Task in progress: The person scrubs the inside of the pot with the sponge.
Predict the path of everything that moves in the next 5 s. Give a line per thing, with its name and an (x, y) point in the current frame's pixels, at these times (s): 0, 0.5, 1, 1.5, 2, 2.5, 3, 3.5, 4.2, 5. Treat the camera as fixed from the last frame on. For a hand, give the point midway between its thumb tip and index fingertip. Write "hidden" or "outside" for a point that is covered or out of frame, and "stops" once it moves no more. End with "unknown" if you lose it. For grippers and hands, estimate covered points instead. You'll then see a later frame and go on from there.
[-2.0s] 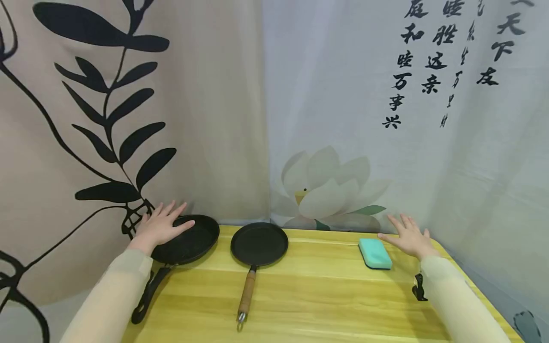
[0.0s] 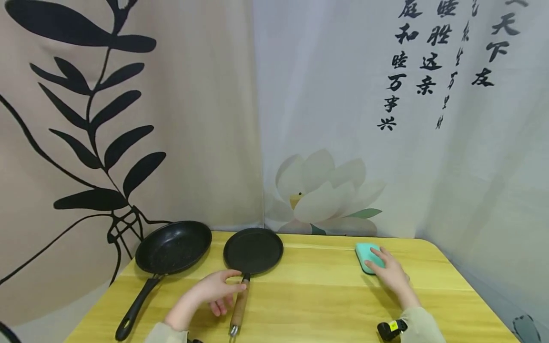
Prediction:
flat black pan with wooden handle: (253, 252) (252, 251) (254, 252) (264, 259) (281, 270) stops
turquoise sponge: (371, 258) (371, 258) (371, 258) (370, 263) (370, 263) (369, 257) (342, 254) (328, 260) (319, 270) (315, 276)
left hand: (239, 278) (239, 286) (242, 291) (257, 304) (275, 319) stops
right hand: (362, 253) (362, 260) (363, 261) (363, 264) (364, 267) (364, 254) (339, 254) (326, 261) (317, 271) (312, 276)

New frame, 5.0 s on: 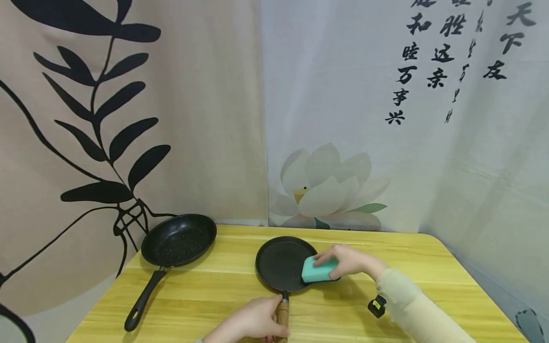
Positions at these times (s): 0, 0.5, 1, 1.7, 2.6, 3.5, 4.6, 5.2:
turquoise sponge: (321, 270) (320, 269) (318, 272) (311, 274) (298, 275) (285, 271) (274, 265) (272, 260)
right hand: (318, 270) (314, 274) (313, 276) (305, 279) (294, 280) (282, 278) (270, 271) (267, 266)

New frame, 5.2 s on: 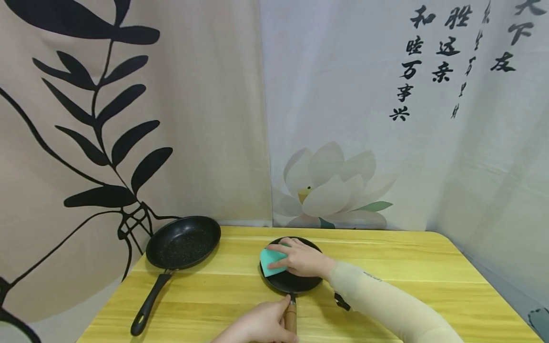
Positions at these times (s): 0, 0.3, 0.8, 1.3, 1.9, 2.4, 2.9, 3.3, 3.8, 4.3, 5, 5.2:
turquoise sponge: (276, 261) (276, 258) (275, 254) (275, 254) (276, 253) (277, 249) (282, 241) (287, 238) (297, 237) (308, 238) (316, 241) (319, 244)
right hand: (271, 267) (271, 266) (269, 261) (269, 261) (269, 261) (270, 257) (275, 246) (280, 243) (290, 240) (301, 242) (311, 248) (313, 252)

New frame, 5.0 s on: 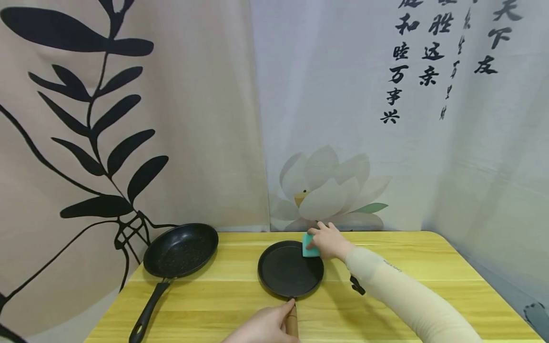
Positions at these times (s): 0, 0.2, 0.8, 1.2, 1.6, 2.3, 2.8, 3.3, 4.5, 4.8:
turquoise sponge: (313, 244) (315, 246) (319, 252) (321, 257) (324, 261) (326, 266) (326, 271) (325, 272) (317, 280) (316, 281)
right hand: (308, 251) (310, 254) (315, 260) (317, 263) (318, 265) (318, 270) (317, 274) (316, 277) (309, 281) (308, 282)

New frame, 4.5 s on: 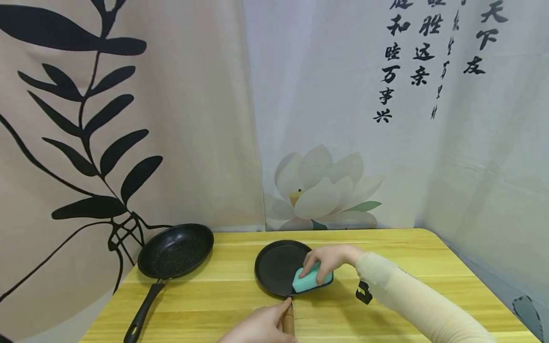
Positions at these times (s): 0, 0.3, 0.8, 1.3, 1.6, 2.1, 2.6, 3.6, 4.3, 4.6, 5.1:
turquoise sponge: (312, 278) (311, 279) (309, 279) (305, 280) (299, 281) (293, 282) (287, 281) (270, 271) (268, 264) stops
right hand: (304, 279) (303, 280) (301, 282) (297, 282) (292, 283) (285, 282) (279, 282) (262, 274) (260, 267) stops

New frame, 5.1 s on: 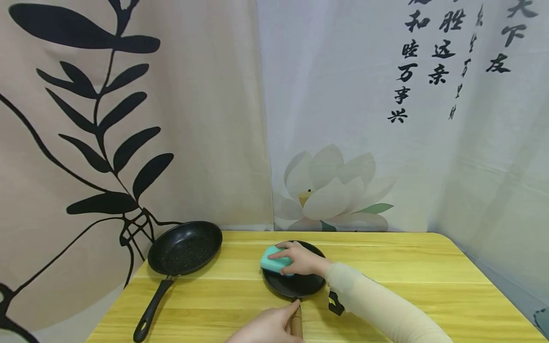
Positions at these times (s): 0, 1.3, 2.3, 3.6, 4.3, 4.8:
turquoise sponge: (278, 261) (284, 257) (293, 254) (301, 261) (303, 267) (302, 270)
right hand: (269, 264) (276, 263) (287, 258) (295, 265) (297, 270) (297, 275)

